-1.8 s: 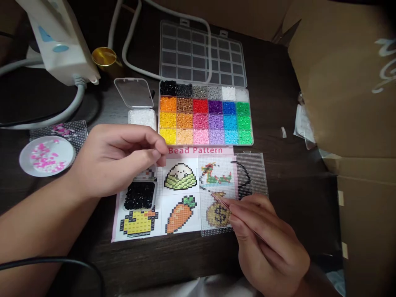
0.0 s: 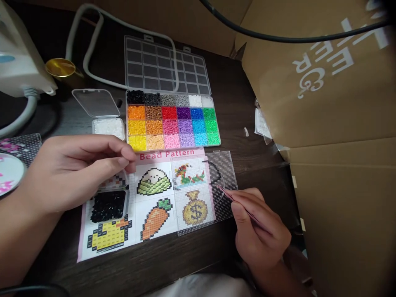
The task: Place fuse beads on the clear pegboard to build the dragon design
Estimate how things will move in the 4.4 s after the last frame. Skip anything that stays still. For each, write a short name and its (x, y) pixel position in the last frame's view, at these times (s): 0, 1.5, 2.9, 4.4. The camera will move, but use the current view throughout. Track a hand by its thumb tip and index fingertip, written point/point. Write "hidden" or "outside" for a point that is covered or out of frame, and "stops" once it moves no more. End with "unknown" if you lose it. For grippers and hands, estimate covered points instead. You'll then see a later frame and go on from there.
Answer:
pink tweezers: (243, 206) (203, 214) (202, 217) (235, 215)
left hand: (129, 155)/(134, 160) (130, 163)/(135, 166) stops
right hand: (235, 206)/(231, 197) (197, 213)/(185, 207) (196, 213)/(184, 203) (226, 210)/(220, 199)

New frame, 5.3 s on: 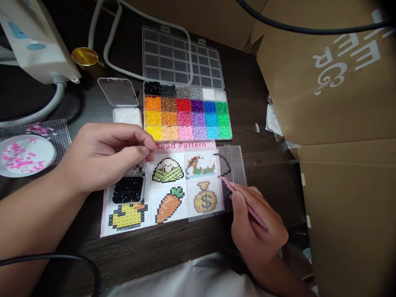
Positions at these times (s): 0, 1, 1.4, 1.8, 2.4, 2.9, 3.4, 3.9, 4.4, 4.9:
pink tweezers: (244, 204) (244, 204) (245, 204) (244, 204) (219, 210) (209, 206) (209, 206) (209, 207) (244, 208) (243, 205)
left hand: (151, 147)/(155, 151) (150, 148)/(154, 152) (149, 148)/(153, 152) (151, 148)/(153, 153) (149, 151)/(153, 154) (150, 156)/(155, 157) (150, 156)/(155, 158) (150, 155)/(154, 157) (148, 153)/(154, 154) (148, 149)/(152, 153)
right hand: (235, 198)/(230, 188) (235, 199)/(228, 189) (236, 198)/(229, 190) (234, 198)/(228, 189) (211, 208)/(205, 196) (203, 203)/(194, 193) (202, 203)/(194, 192) (202, 203)/(193, 193) (233, 203)/(230, 191) (233, 200)/(228, 190)

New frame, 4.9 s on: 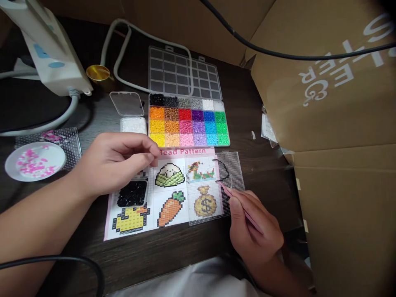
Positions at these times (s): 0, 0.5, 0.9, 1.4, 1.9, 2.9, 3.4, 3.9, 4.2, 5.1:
pink tweezers: (241, 208) (242, 208) (240, 208) (241, 209) (240, 216) (211, 209) (217, 210) (243, 199) (242, 198) (241, 203)
right hand: (232, 204)/(227, 194) (232, 205)/(228, 195) (231, 204)/(226, 193) (231, 204)/(226, 194) (228, 211)/(225, 199) (205, 202)/(194, 198) (212, 202)/(202, 195) (235, 194)/(228, 188) (234, 193)/(227, 188) (232, 196)/(225, 192)

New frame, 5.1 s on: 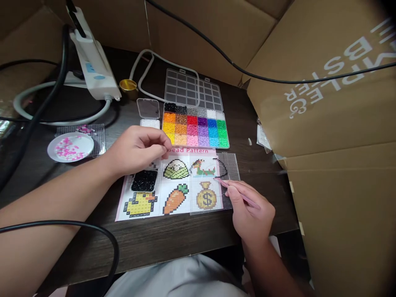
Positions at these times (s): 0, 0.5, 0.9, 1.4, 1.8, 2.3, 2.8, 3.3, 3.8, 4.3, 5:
pink tweezers: (239, 194) (239, 191) (238, 192) (239, 191) (239, 192) (223, 199) (211, 190) (210, 189) (242, 189) stops
right hand: (230, 189)/(224, 183) (231, 188)/(225, 182) (231, 188)/(225, 182) (231, 187)/(225, 182) (231, 187)/(226, 181) (216, 195)/(210, 185) (205, 186)/(198, 181) (203, 185)/(197, 179) (235, 183)/(230, 179) (231, 187)/(225, 181) (233, 187)/(227, 182)

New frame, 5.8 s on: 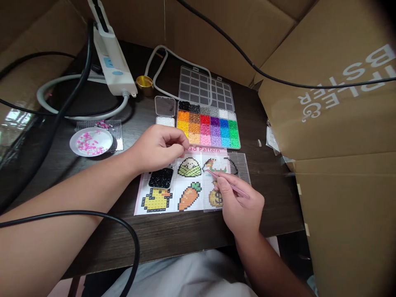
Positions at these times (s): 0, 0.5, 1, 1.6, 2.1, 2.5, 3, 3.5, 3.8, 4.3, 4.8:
pink tweezers: (228, 183) (232, 183) (256, 190) stops
right hand: (220, 178)/(213, 175) (225, 178)/(218, 174) (248, 184)/(243, 180) (246, 182)/(240, 177) (248, 181)/(242, 177) (249, 181)/(242, 178) (247, 181)/(241, 177) stops

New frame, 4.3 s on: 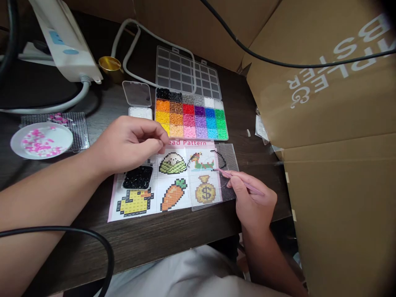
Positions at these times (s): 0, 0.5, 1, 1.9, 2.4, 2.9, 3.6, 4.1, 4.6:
pink tweezers: (241, 181) (241, 182) (241, 182) (241, 186) (239, 185) (248, 189) (245, 184) (245, 184) (249, 191)
right hand: (233, 176)/(226, 174) (233, 176)/(225, 173) (232, 177)/(225, 173) (231, 180)/(227, 175) (228, 179)/(223, 175) (239, 184)/(236, 180) (237, 179)/(232, 174) (237, 179)/(233, 174) (238, 188)/(237, 183)

